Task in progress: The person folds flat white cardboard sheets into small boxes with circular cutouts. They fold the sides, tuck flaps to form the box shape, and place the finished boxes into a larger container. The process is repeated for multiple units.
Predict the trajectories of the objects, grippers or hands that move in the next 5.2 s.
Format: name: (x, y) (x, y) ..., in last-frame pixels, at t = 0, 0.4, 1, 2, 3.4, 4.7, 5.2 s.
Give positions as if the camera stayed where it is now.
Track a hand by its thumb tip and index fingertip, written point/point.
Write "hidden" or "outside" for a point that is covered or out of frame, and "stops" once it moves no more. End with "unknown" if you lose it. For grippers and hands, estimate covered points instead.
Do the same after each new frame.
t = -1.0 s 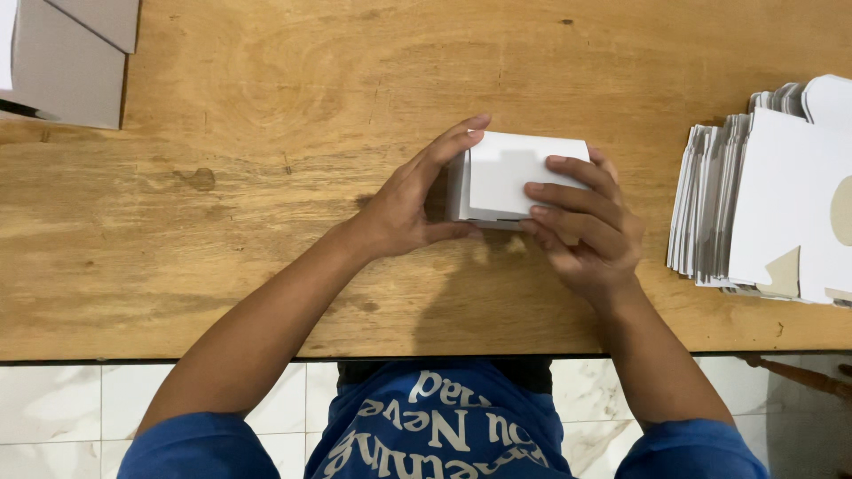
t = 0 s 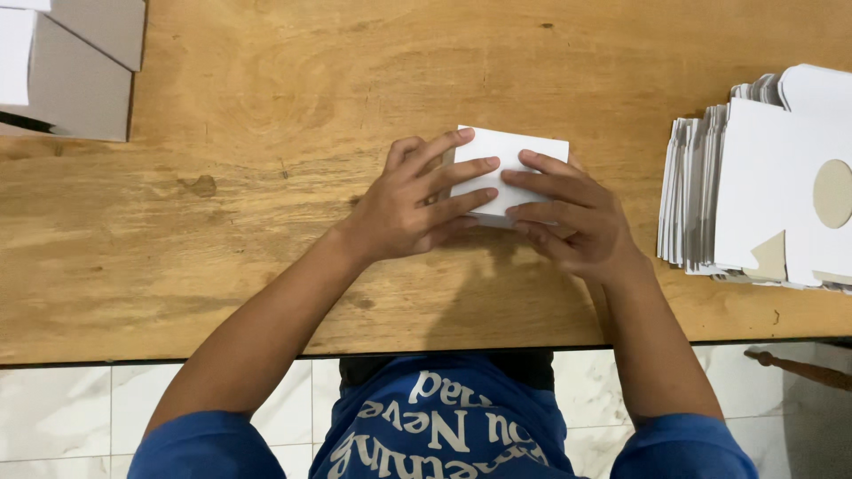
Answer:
small white cardboard box: (509, 176) (512, 182) (510, 174) (220, 128) outside outside outside
left hand: (486, 224)/(501, 197) (500, 233)/(503, 173) (518, 217)/(495, 168) (269, 209)/(241, 161) (46, 123)/outside outside outside
right hand: (517, 222)/(509, 214) (475, 239)/(505, 198) (518, 214)/(556, 143) (273, 178)/(228, 116) (74, 141)/(26, 84) outside outside

